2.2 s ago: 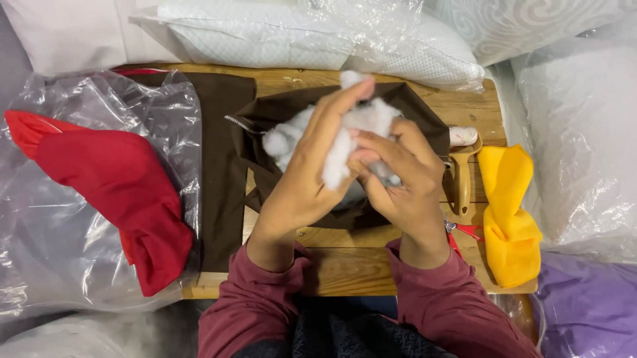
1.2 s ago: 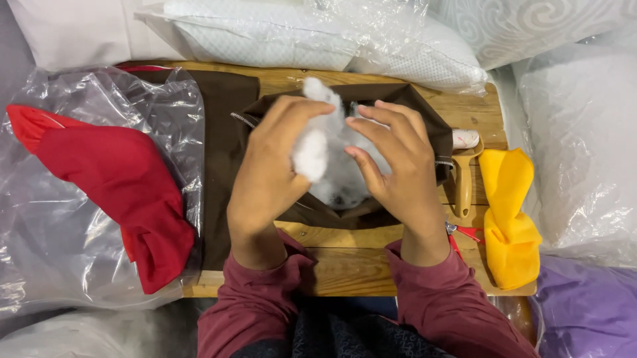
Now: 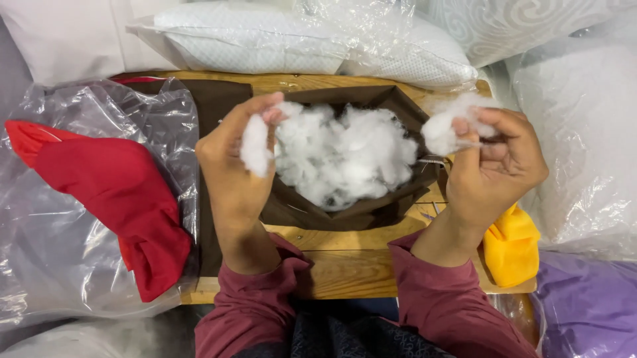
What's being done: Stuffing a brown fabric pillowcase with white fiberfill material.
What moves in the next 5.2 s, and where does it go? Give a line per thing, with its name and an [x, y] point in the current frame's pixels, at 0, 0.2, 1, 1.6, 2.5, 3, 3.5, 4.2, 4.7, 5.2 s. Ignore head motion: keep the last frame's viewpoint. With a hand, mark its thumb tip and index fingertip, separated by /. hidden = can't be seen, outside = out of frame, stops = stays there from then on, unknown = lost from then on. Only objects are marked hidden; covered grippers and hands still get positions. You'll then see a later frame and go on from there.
brown zippered pillowcase: [340, 157] [340, 157] [340, 157] [340, 157] [340, 157] [340, 157] [330, 155] [351, 175] [352, 206] [339, 209]
white fiberfill clump: [259, 141] [327, 138] [324, 145] [344, 160] [344, 145] hidden hidden hidden hidden hidden
left hand: [281, 115]/[283, 96] [351, 157]/[324, 78] [327, 152]/[320, 88] [311, 174]/[351, 123] [339, 154]/[337, 150] [312, 140]/[316, 126] [222, 125]/[234, 114] [197, 145]/[177, 129] [222, 218]/[236, 194] [252, 229]/[231, 174]
right hand: [464, 127]/[470, 114] [401, 138]/[415, 118] [350, 140]/[349, 124] [367, 150]/[345, 150] [353, 158]/[344, 145] [371, 141]/[363, 111] [437, 134]/[438, 165] [536, 134]/[519, 164] [515, 188]/[517, 171] [358, 248]/[330, 186]

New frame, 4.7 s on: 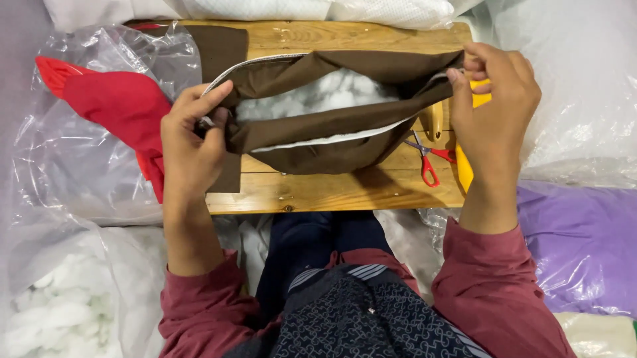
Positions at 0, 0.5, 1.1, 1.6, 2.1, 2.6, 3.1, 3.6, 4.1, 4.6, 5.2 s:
brown zippered pillowcase: [328, 111] [320, 121] [323, 117] [326, 109] [323, 114] stops
white fiberfill clump: hidden hidden hidden hidden hidden hidden hidden [114, 286] [99, 258] [306, 87] [320, 57]
left hand: [221, 111]/[231, 87] [246, 126]/[226, 70] [287, 117]/[286, 115] [317, 157]/[311, 89] [270, 169]/[266, 159] [167, 321]/[139, 312] [210, 328]/[186, 325] [89, 354]/outside outside [341, 152]/[313, 63] [341, 98]/[329, 47]
right hand: [451, 74]/[451, 59] [338, 160]/[314, 111] [358, 137]/[349, 116] [328, 101]/[316, 67] [363, 120]/[361, 110] [141, 275]/[128, 276] [70, 329]/[7, 345] [128, 288]/[105, 301] [135, 276]/[112, 283] [317, 117]/[303, 120] [336, 61]/[346, 67]

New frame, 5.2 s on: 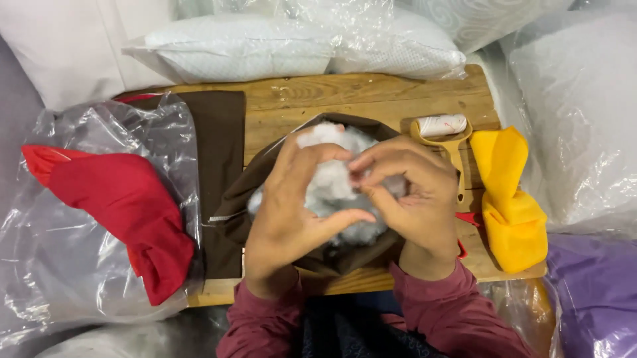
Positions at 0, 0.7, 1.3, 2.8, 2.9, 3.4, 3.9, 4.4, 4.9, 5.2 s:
white fiberfill clump: [331, 169] [303, 175] [222, 199] [301, 169] [311, 176] [237, 174] [316, 189] [327, 179] [309, 174] [324, 189]
left hand: [360, 215]/[343, 159] [331, 201]/[305, 170] [262, 178]/[223, 196] [301, 192]/[310, 139] [310, 199]/[319, 141] [242, 177]/[245, 140] [315, 191]/[316, 197] [327, 197]/[335, 170] [293, 180]/[286, 121] [313, 187]/[319, 144]
right hand: [351, 170]/[365, 181] [342, 179]/[344, 174] [400, 136]/[425, 140] [329, 202]/[331, 162] [322, 203]/[323, 168] [404, 147]/[402, 145] [375, 179]/[365, 167] [471, 168]/[467, 153] [347, 192]/[354, 156] [351, 183]/[337, 188]

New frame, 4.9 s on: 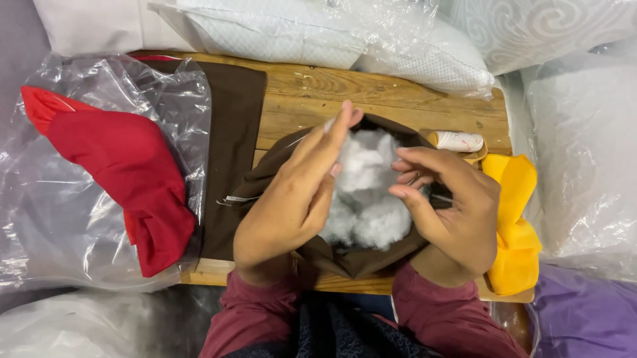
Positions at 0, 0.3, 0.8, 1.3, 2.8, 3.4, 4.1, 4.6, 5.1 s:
brown zippered pillowcase: [356, 195] [356, 195] [356, 195] [356, 195] [356, 195] [356, 195] [375, 164] [366, 159] [377, 148]
white fiberfill clump: [356, 164] [366, 182] [308, 161] [358, 184] hidden hidden hidden hidden hidden
left hand: [336, 168]/[347, 105] [357, 178]/[377, 135] [313, 159]/[320, 114] [341, 187]/[358, 109] [338, 156]/[343, 151] [371, 186]/[375, 167] [289, 145]/[267, 120] [338, 157]/[343, 157] [353, 177]/[361, 175]
right hand: [383, 190]/[398, 154] [391, 180]/[378, 183] [450, 170]/[462, 171] [364, 217]/[363, 192] [370, 174]/[362, 165] [399, 155]/[391, 142] [323, 200]/[323, 194] [383, 181]/[379, 163] [423, 200]/[435, 182]

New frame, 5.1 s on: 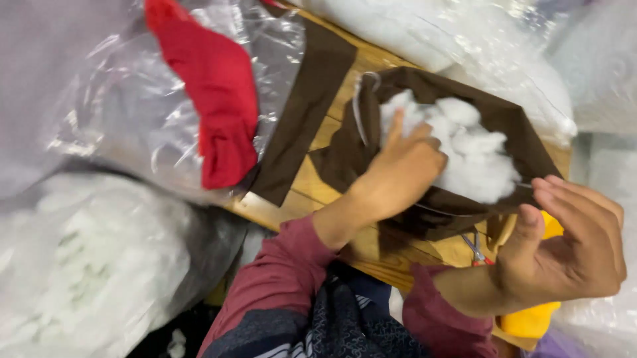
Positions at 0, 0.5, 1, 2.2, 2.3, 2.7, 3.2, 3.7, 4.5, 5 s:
white fiberfill clump: hidden hidden hidden [134, 237] [101, 240] [81, 279] [198, 196] [400, 240] [487, 129] [410, 120]
left hand: [429, 166]/[436, 167] [165, 299]/[175, 288] [148, 344]/[129, 302] [92, 346]/[75, 312] [78, 343]/[39, 310] [127, 293]/[16, 267] [102, 298]/[62, 266] [324, 348]/[294, 241] [508, 144]/[516, 110] [444, 106]/[441, 100]
right hand: [532, 196]/[538, 187] [280, 274]/[285, 270] [126, 266]/[83, 231] [156, 246]/[128, 238] [110, 252]/[81, 244] [119, 281]/[51, 249] [207, 200]/[181, 170] [380, 212]/[417, 196] [520, 146]/[518, 141] [607, 153]/[630, 165]

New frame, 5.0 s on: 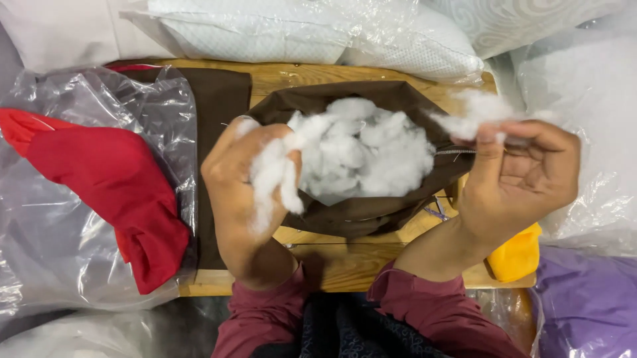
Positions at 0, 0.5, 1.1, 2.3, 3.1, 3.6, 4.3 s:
white fiberfill clump: [277, 171] [314, 168] [287, 179] [294, 179] [305, 186] [326, 187] [322, 154]
left hand: [298, 147]/[296, 139] [327, 172]/[329, 139] [279, 197]/[304, 145] [325, 175]/[305, 148] [345, 176]/[327, 137] [365, 187]/[357, 148] [330, 163]/[317, 97]
right hand: [480, 119]/[502, 126] [408, 159]/[427, 127] [471, 145]/[457, 123] [415, 142]/[397, 143] [380, 169]/[381, 131] [364, 180]/[388, 118] [391, 149]/[381, 137]

